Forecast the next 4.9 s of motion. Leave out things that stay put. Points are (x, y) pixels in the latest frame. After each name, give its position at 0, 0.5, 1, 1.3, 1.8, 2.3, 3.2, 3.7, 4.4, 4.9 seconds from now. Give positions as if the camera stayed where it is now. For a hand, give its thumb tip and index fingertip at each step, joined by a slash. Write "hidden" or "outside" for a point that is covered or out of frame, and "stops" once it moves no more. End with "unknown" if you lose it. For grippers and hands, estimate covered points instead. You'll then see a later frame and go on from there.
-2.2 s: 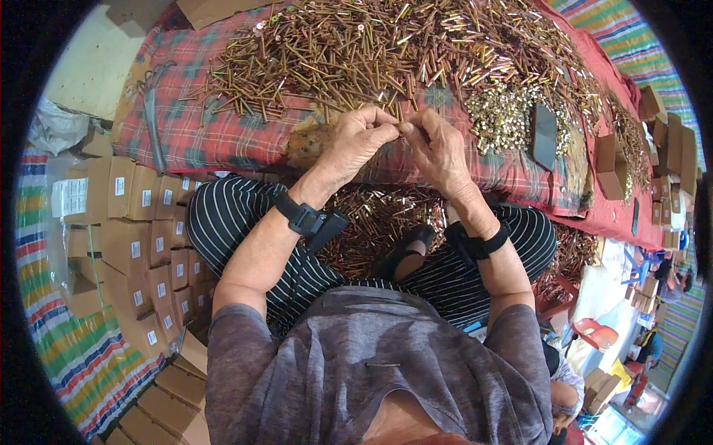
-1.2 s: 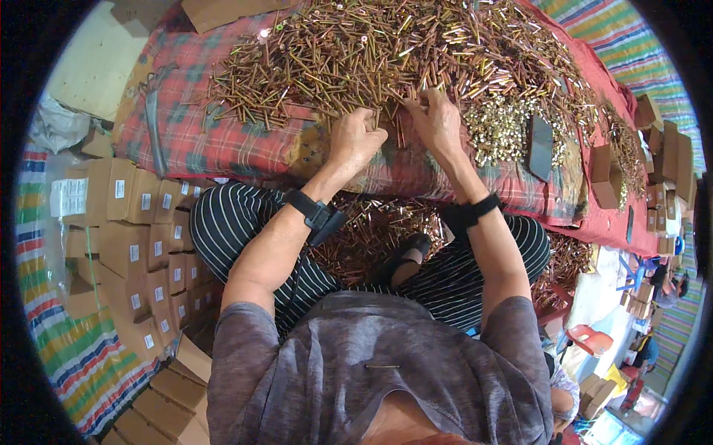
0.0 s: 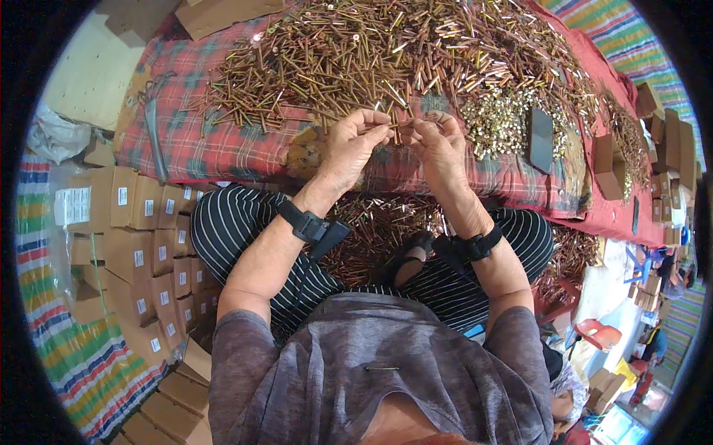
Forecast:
right hand: (418, 120)/(427, 116) (422, 121)/(430, 118) (427, 110)/(427, 111) (458, 112)/(458, 103) (457, 126)/(456, 119) (420, 125)/(418, 129) (404, 135)/(403, 131) (404, 132)/(407, 140) (425, 120)/(432, 124) (441, 125)/(441, 122)

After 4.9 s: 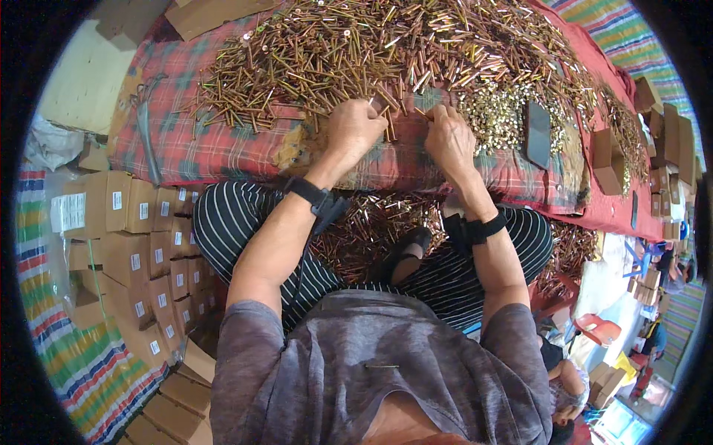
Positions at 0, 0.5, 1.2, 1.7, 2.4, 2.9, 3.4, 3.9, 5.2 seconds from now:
brass-colored threaded bolt: (373, 102) (357, 108) (375, 117) (371, 133) (375, 128) (376, 129) (378, 134) (378, 135) hidden
copper-colored metal sleeve: (423, 112) (404, 119) (388, 121) (383, 134) hidden hidden hidden hidden hidden
left hand: (379, 119)/(373, 118) (354, 106)/(350, 108) (369, 121)/(376, 115) (372, 130)/(379, 129) (370, 127)/(375, 126) (367, 127)/(370, 127) (376, 135)/(374, 137) (374, 134)/(371, 135) (380, 114)/(379, 108)
right hand: (436, 120)/(436, 117) (414, 130)/(416, 122) (412, 132)/(407, 120) (405, 136)/(399, 126) (447, 111)/(449, 102) (393, 129)/(391, 127) (388, 134)/(392, 140) (388, 136)/(391, 143) (402, 112)/(410, 106)

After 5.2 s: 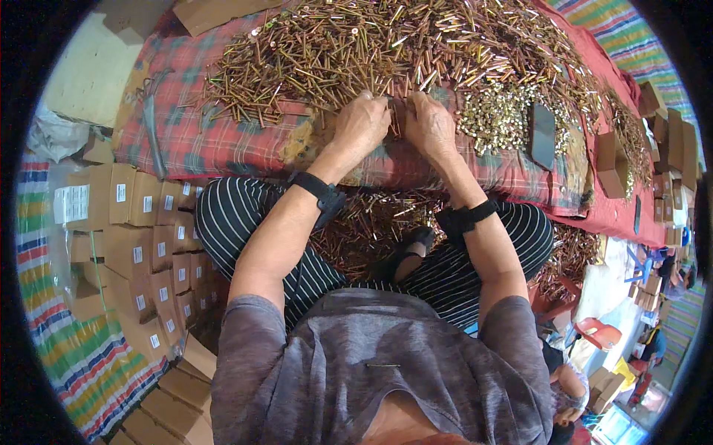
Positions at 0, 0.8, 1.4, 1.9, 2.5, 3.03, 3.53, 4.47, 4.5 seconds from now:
brass-colored threaded bolt: (380, 98) (373, 109) (353, 137) (354, 144) (377, 129) (374, 130) (367, 132) (370, 138) (371, 139)
copper-colored metal sleeve: (409, 100) (388, 99) (367, 125) (362, 145) hidden hidden hidden hidden hidden
small brass nut: hidden hidden hidden hidden hidden hidden (436, 115) (377, 138) (378, 139)
left hand: (385, 113)/(385, 107) (367, 115)/(380, 113) (349, 143)/(355, 136) (353, 136)/(353, 142) (376, 124)/(373, 129) (369, 128)/(370, 132) (365, 129)/(368, 135) (365, 137)/(367, 137) (365, 137)/(367, 137)
right hand: (406, 111)/(415, 105) (400, 100)/(403, 82) (370, 125)/(384, 104) (371, 142)/(370, 143) (454, 125)/(452, 120) (456, 129)/(454, 122) (433, 131)/(432, 122) (381, 143)/(380, 139) (381, 143)/(381, 139)

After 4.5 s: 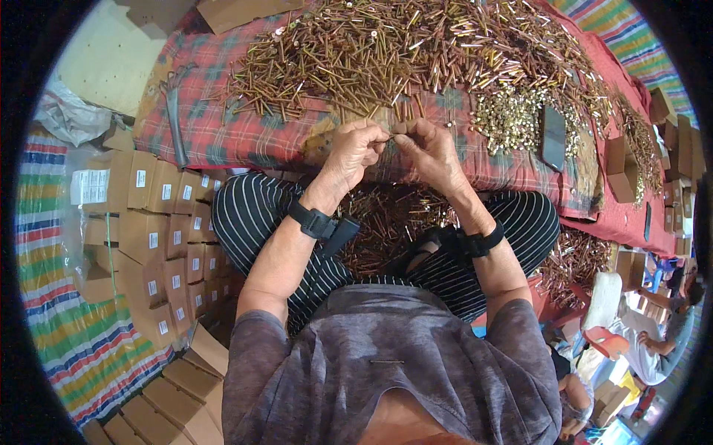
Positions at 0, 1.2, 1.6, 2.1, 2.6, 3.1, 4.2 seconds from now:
brass-colored threaded bolt: (388, 136) (371, 139) stops
small brass nut: (394, 136) (381, 141) hidden hidden hidden (377, 145) hidden
left hand: (382, 134)/(384, 134) (362, 137)/(360, 136) (358, 134)/(356, 132) (357, 136)/(354, 134) (357, 139)/(354, 136) (359, 139)/(359, 136) (362, 140)/(361, 130)
right hand: (397, 139)/(397, 136) (382, 149)/(383, 145) (377, 151)/(387, 142) (375, 149)/(382, 142) (375, 152)/(380, 145) (375, 150)/(381, 143) (375, 146)/(386, 141)

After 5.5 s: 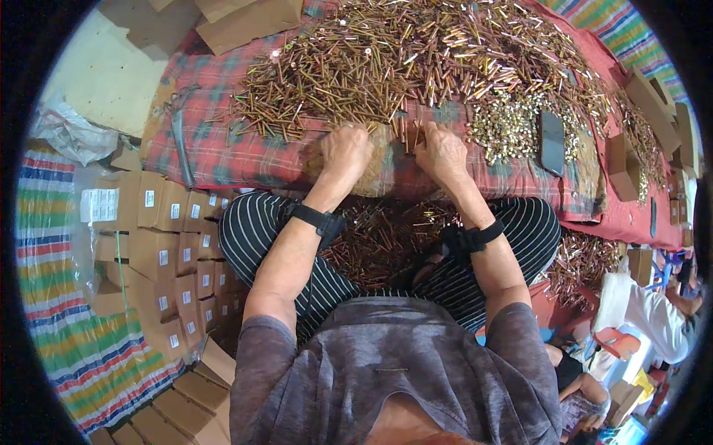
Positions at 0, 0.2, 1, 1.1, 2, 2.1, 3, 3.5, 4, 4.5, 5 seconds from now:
brass-colored threaded bolt: hidden (359, 122) (380, 128) (380, 127) (391, 139) (391, 141) (388, 142) (387, 149) (385, 153) (388, 152) (402, 212)
copper-colored metal sleeve: hidden hidden (421, 106) (406, 117) (407, 138) (406, 138) hidden hidden hidden hidden hidden
small brass nut: hidden hidden hidden hidden hidden hidden (437, 131) (396, 149) (394, 152) (395, 153) hidden
left hand: (366, 141)/(358, 137) (356, 129)/(358, 132) (376, 130)/(377, 135) (375, 129)/(379, 130) (389, 145)/(392, 138) (389, 146)/(392, 139) (384, 144)/(389, 142) (383, 148)/(385, 147) (384, 152)/(384, 154) (387, 154)/(384, 155) (397, 179)/(396, 175)
right hand: (427, 142)/(430, 135) (436, 141)/(439, 134) (431, 113)/(436, 104) (423, 130)/(421, 116) (427, 150)/(415, 137) (426, 151)/(414, 138) (440, 134)/(446, 130) (399, 153)/(398, 146) (400, 156)/(400, 148) (398, 150)/(404, 150) (423, 133)/(432, 140)

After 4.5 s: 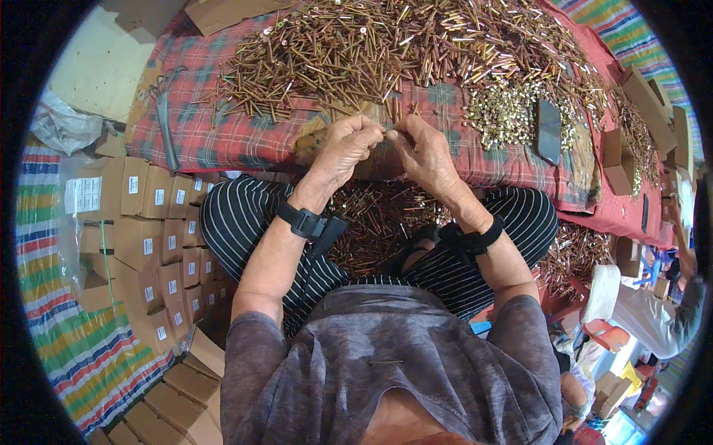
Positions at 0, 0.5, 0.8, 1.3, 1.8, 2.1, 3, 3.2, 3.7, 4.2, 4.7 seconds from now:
brass-colored threaded bolt: (382, 132) (395, 195) hidden hidden hidden hidden hidden hidden hidden hidden hidden
brass-colored threaded bolt: hidden hidden (369, 127) (358, 114) (374, 109) (379, 113) (389, 135) (382, 139) (382, 124) (379, 128) (384, 136)
copper-colored metal sleeve: hidden hidden hidden (419, 89) (399, 94) (403, 107) (405, 133) (392, 139) hidden hidden hidden
small brass nut: hidden hidden hidden hidden hidden hidden hidden hidden (438, 107) (388, 127) (393, 135)
left hand: (380, 135)/(378, 136) (390, 161)/(390, 157) (368, 131)/(367, 122) (356, 110)/(364, 113) (371, 113)/(377, 114) (376, 118)/(382, 115) (387, 139)/(391, 135) (391, 145)/(397, 142) (377, 125)/(382, 124) (374, 127)/(376, 128) (377, 134)/(375, 136)
right hand: (393, 130)/(399, 131) (419, 115)/(428, 123) (420, 127)/(426, 120) (410, 92)/(419, 86) (406, 94)/(409, 92) (412, 110)/(404, 108) (412, 108)/(399, 97) (399, 112)/(382, 105) (436, 112)/(441, 107) (391, 129)/(387, 122) (387, 134)/(394, 136)

